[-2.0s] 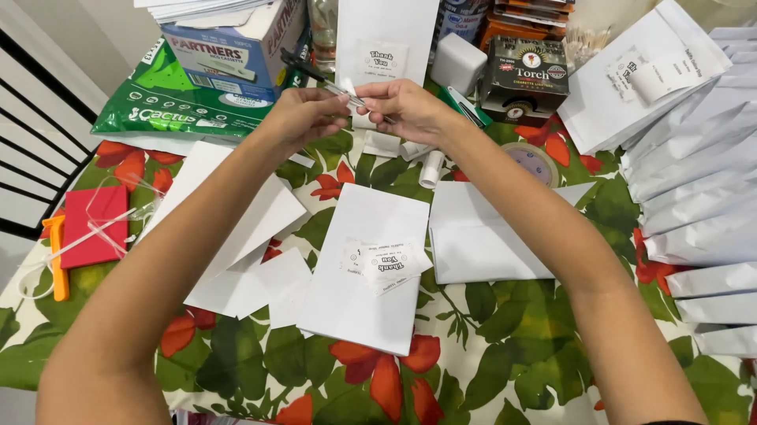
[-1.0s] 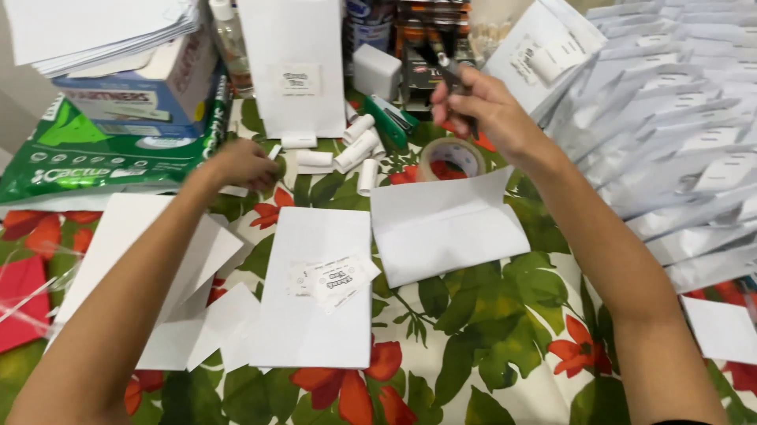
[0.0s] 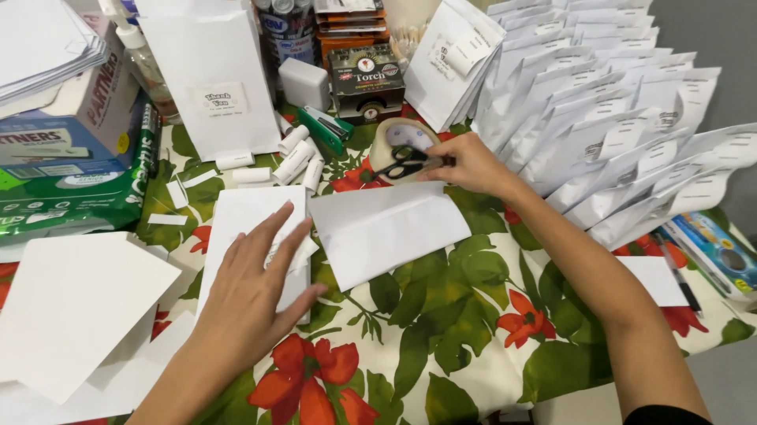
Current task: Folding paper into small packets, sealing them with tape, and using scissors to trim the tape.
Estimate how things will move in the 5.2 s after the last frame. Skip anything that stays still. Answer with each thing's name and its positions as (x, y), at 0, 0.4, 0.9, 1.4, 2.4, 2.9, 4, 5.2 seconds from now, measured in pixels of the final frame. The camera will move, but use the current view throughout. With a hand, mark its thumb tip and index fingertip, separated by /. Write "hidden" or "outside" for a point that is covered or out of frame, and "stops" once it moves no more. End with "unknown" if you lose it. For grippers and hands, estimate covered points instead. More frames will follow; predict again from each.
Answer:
black-handled scissors: (414, 164) (480, 159) (473, 187) (472, 154) (459, 175) stops
roll of clear tape: (403, 149) (413, 162) (425, 238) (403, 206) (375, 223) (376, 226) (381, 235) (429, 274)
left hand: (321, 288)/(309, 221) (377, 205)/(372, 177) (400, 233)/(403, 181) (409, 260)/(390, 236) (414, 263)/(392, 256) (412, 267)/(392, 260) (412, 268)/(394, 249) (448, 283)/(448, 275)
right hand: (417, 180)/(438, 175) (441, 198)/(457, 190) (459, 251)/(486, 247) (490, 180)/(481, 160) (431, 221)/(429, 220) (433, 221)/(426, 219) (431, 225)/(443, 232) (488, 199)/(520, 205)

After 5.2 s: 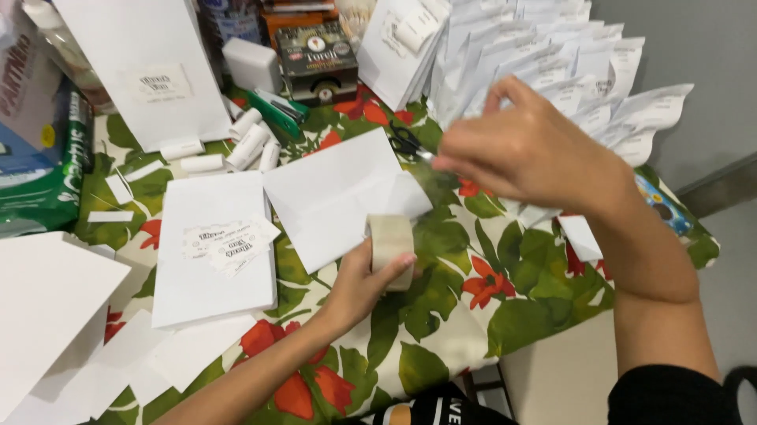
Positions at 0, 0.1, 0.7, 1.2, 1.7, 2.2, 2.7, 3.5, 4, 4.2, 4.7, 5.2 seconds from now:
black-handled scissors: (416, 149) (416, 149) (416, 149) (416, 149) (422, 156) (425, 160) (420, 155) (445, 66) (436, 100) (435, 75) (388, 64) (385, 59)
roll of clear tape: (390, 250) (394, 251) (402, 246) (398, 246) (390, 243) (346, 201) (317, 160) (314, 169) (317, 167) stops
left hand: (411, 258)/(411, 251) (414, 266)/(410, 242) (424, 161)/(410, 146) (424, 141)/(419, 146) (413, 131)/(413, 142) (364, 23)/(369, 59) (283, 62)/(317, 50) (275, 66)/(317, 53) (286, 61)/(319, 58) (286, 61)/(316, 53) (285, 65)/(315, 56) (291, 69)/(320, 57)
right hand: (439, 169)/(470, 174) (440, 144)/(469, 150) (428, 142)/(449, 145) (453, 84)/(434, 58) (410, 157)/(410, 162) (415, 143)/(390, 139) (411, 141)/(378, 137) (456, 77)/(466, 66) (475, 110)/(438, 89) (470, 93)/(442, 65) (422, 99)/(390, 52) (421, 93)/(389, 49)

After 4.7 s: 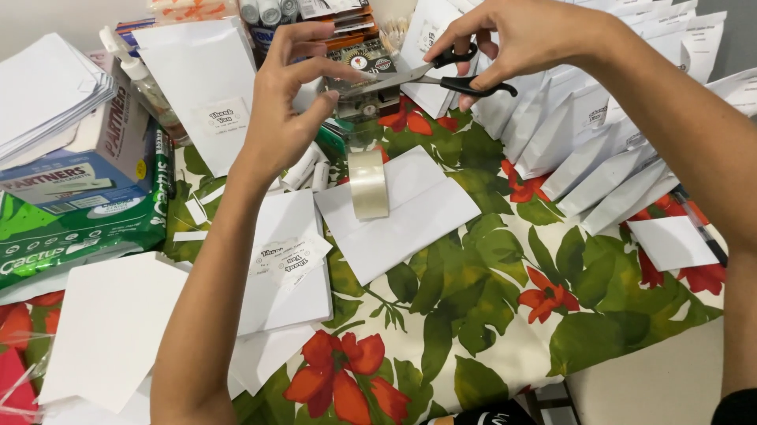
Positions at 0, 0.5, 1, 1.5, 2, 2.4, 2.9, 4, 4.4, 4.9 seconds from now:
black-handled scissors: (428, 77) (426, 72) (428, 72) (416, 69) (425, 87) (425, 89) (427, 87) (426, 97) stops
left hand: (331, 92)/(358, 81) (337, 95)/(363, 81) (342, 91)/(355, 68) (336, 87)/(324, 43) (341, 83)/(320, 28) (341, 83)/(321, 30) (335, 98)/(297, 24) (344, 98)/(305, 10) (341, 97)/(301, 10) (338, 94)/(295, 11)
right hand: (464, 108)/(430, 64) (464, 102)/(429, 62) (470, 68)/(433, 57) (465, 90)/(424, 41) (460, 119)/(431, 71) (470, 97)/(436, 80) (469, 96)/(437, 78) (471, 117)/(429, 89) (466, 113)/(432, 88) (468, 104)/(433, 89)

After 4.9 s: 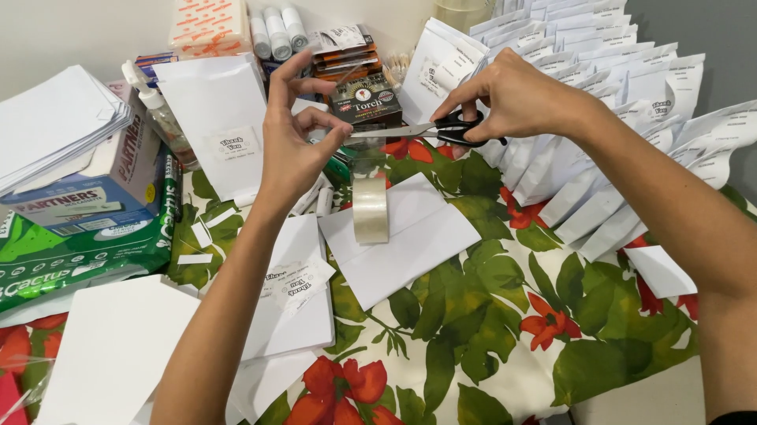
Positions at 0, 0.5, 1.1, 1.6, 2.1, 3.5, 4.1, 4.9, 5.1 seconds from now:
black-handled scissors: (431, 130) (436, 89) (466, 188) (446, 203) stops
roll of clear tape: (370, 210) (371, 210) (362, 221) (349, 215) (354, 120) (366, 117) stops
creased white paper sheet: (397, 240) (397, 240) (397, 240) (397, 240) (397, 240) (396, 244) (408, 254) (411, 262) (411, 261)
left hand: (347, 126)/(310, 54) (380, 202)/(315, 129) (374, 245)/(334, 149) (360, 244)/(315, 145) (323, 278)/(266, 207) (416, 345)/(422, 298) (410, 310)/(382, 234) (413, 293)/(398, 232) (417, 296)/(395, 234)
right hand: (468, 136)/(435, 122) (447, 133)/(457, 91) (483, 210)/(479, 208) (370, 244)/(365, 222) (388, 132)/(377, 130) (378, 212)/(357, 162) (428, 267)/(423, 223) (432, 282)/(435, 236) (434, 277)/(435, 239)

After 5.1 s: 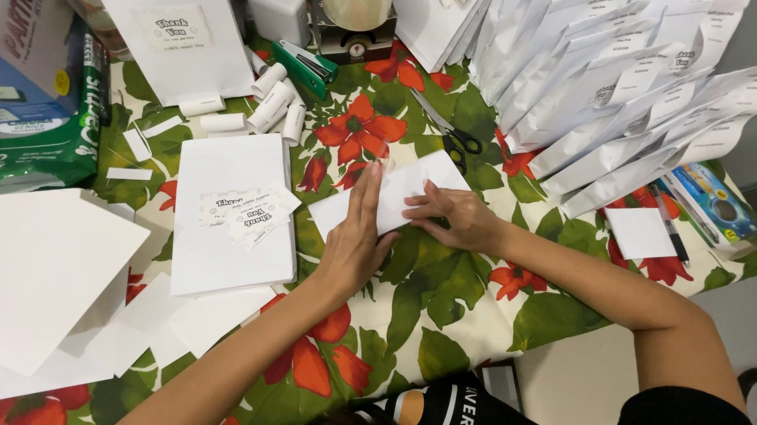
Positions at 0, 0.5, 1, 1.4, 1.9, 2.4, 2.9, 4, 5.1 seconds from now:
creased white paper sheet: (390, 197) (390, 199) (384, 203) (388, 202) (392, 199) (391, 198) (390, 198) (388, 200) (371, 196)
left hand: (393, 235)/(378, 164) (377, 222)/(347, 155) (373, 220)/(372, 164) (381, 224)/(362, 167) (389, 232)/(369, 170) (391, 232)/(369, 171) (393, 235)/(371, 171) (389, 233)/(366, 171) (400, 228)/(393, 158)
right hand: (413, 217)/(423, 174) (421, 209)/(441, 127) (372, 169)/(378, 90) (415, 219)/(415, 139) (415, 229)/(427, 142) (410, 226)/(427, 146) (409, 224)/(436, 149) (403, 231)/(409, 154) (434, 180)/(459, 115)

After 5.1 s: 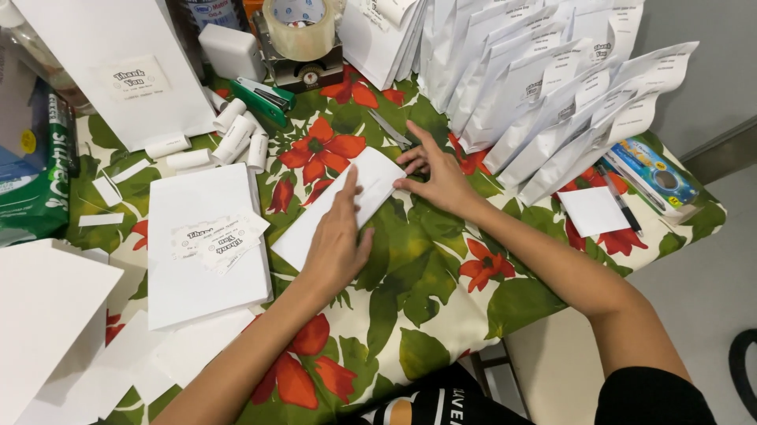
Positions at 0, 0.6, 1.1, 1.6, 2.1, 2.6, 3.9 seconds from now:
left hand: (366, 234)/(349, 169) (386, 209)/(368, 145) (385, 210)/(368, 147) (382, 211)/(367, 148) (382, 210)/(368, 149) (382, 208)/(359, 145) (350, 268)/(350, 223)
right hand: (396, 186)/(408, 124) (398, 167)/(407, 176) (394, 183)/(404, 180) (390, 192)/(402, 184) (393, 190)/(414, 165) (405, 187)/(408, 172) (368, 196)/(368, 199)

